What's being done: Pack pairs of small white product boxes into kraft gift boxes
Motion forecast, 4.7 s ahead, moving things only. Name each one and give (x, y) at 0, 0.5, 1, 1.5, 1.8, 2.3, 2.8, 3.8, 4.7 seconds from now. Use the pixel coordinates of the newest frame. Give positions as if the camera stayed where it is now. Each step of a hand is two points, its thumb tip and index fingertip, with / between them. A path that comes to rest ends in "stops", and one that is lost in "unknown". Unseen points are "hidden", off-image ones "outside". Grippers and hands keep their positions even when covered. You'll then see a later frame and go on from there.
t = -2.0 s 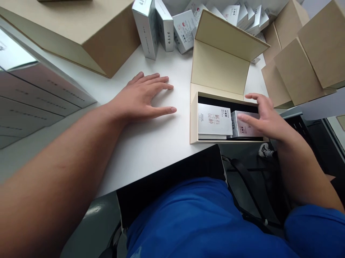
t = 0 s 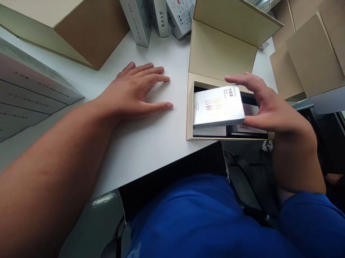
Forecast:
small white product box: (218, 106) (218, 105) (215, 116) (212, 119) stops
small white product box: (248, 113) (248, 113) (248, 113) (248, 113) (248, 113) (248, 113) (247, 113) (251, 126) (251, 126)
right hand: (230, 121)/(220, 82) (232, 115)/(221, 101) (230, 135)/(214, 101) (225, 115)/(205, 106) (238, 105)/(228, 75) (252, 59)/(257, 51) (253, 104)/(229, 103) (292, 78)/(249, 93) (273, 74)/(253, 87)

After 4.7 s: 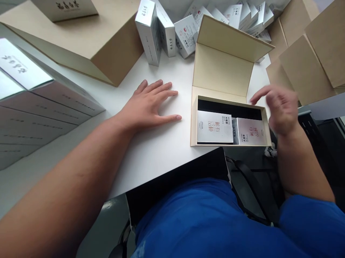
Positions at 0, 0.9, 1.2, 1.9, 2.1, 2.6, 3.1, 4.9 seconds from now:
kraft gift box with hinged lid: (229, 108) (229, 108) (229, 110) (248, 100) (234, 108) (220, 110) (222, 109) hidden
left hand: (182, 118)/(178, 95) (183, 118)/(179, 95) (183, 118)/(178, 95) (172, 93)/(173, 87) (172, 91)/(173, 85) (195, 140)/(188, 91) (203, 140)/(176, 66) unknown
right hand: (265, 89)/(249, 98) (257, 76)/(259, 81) (240, 76)/(242, 75) (279, 97)/(280, 82) (256, 131)/(261, 86) (257, 136)/(239, 105) (246, 127)/(244, 103) unknown

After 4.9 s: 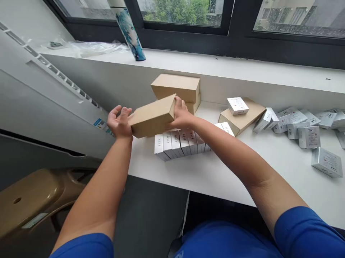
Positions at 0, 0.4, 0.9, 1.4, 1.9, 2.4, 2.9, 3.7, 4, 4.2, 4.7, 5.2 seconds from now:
kraft gift box with hinged lid: (153, 118) (172, 118) (190, 117) stops
small white product box: (237, 105) (237, 105) (237, 105) (237, 105) (236, 102) (247, 106) (289, 106) (256, 137) (261, 140) (261, 138) (266, 141) (266, 147)
small white product box: (263, 120) (263, 120) (263, 120) (263, 120) (264, 117) (265, 117) (271, 121) (281, 124) (294, 122) (292, 124) (272, 142) (278, 148)
left hand: (127, 106)/(120, 108) (160, 122)/(145, 116) (159, 119)/(146, 114) (236, 117)/(223, 96) (249, 109)/(229, 98) (251, 114)/(242, 104) (290, 120)/(283, 93) (250, 129)/(263, 134) (255, 131)/(269, 136) (254, 130)/(267, 134) (271, 141)/(274, 139) (281, 151)/(279, 143)
right hand: (163, 128)/(174, 97) (210, 125)/(210, 108) (252, 128)/(261, 116) (252, 127)/(254, 120) (257, 125)/(257, 119) (261, 125)/(260, 120) (265, 125)/(273, 120) (298, 122)/(285, 124) (314, 124)/(294, 120) (310, 122)/(292, 120) (277, 133)/(268, 131) (270, 165)/(269, 133)

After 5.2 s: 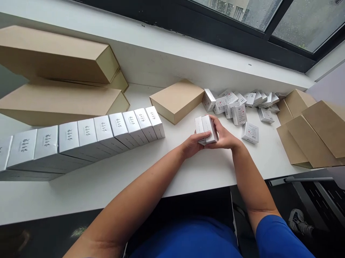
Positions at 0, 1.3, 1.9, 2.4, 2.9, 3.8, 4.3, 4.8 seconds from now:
kraft gift box with hinged lid: (177, 100) (177, 100) (171, 103) (192, 108) (198, 111) (247, 156) (253, 158) (249, 153)
small white product box: (202, 130) (196, 132) (200, 135) (206, 146) (197, 159) (185, 150) (196, 129) (191, 125)
small white product box: (210, 129) (206, 130) (209, 138) (214, 148) (205, 170) (194, 162) (205, 127) (200, 123)
left hand: (211, 132)/(214, 124) (208, 129)/(210, 126) (212, 134)/(214, 129) (216, 152)/(218, 144) (202, 169)/(210, 165) (191, 152)/(202, 142) (205, 129)/(190, 118) (201, 128)/(182, 107)
right hand: (204, 148)/(204, 116) (200, 125)/(200, 96) (155, 100)/(166, 89) (171, 114)/(182, 111) (192, 123)/(201, 100) (268, 176)/(252, 140) (271, 167)/(277, 157) (265, 168)/(274, 160)

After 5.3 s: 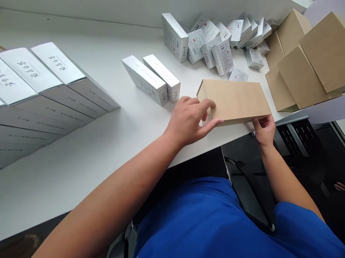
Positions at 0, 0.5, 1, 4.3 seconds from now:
kraft gift box with hinged lid: (234, 102) (235, 102) (237, 103) (242, 114)
left hand: (220, 121)/(213, 110) (212, 123)/(216, 114) (201, 113)/(210, 97) (211, 116)/(206, 100)
right hand: (253, 118)/(258, 117) (253, 119)/(256, 116) (278, 105)/(270, 104) (310, 136)/(296, 117)

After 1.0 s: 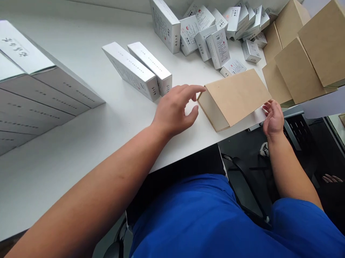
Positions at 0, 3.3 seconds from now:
kraft gift box with hinged lid: (234, 99) (239, 110)
left hand: (197, 109)/(206, 92) (208, 113)/(202, 95)
right hand: (275, 100)/(267, 100) (309, 132)/(295, 113)

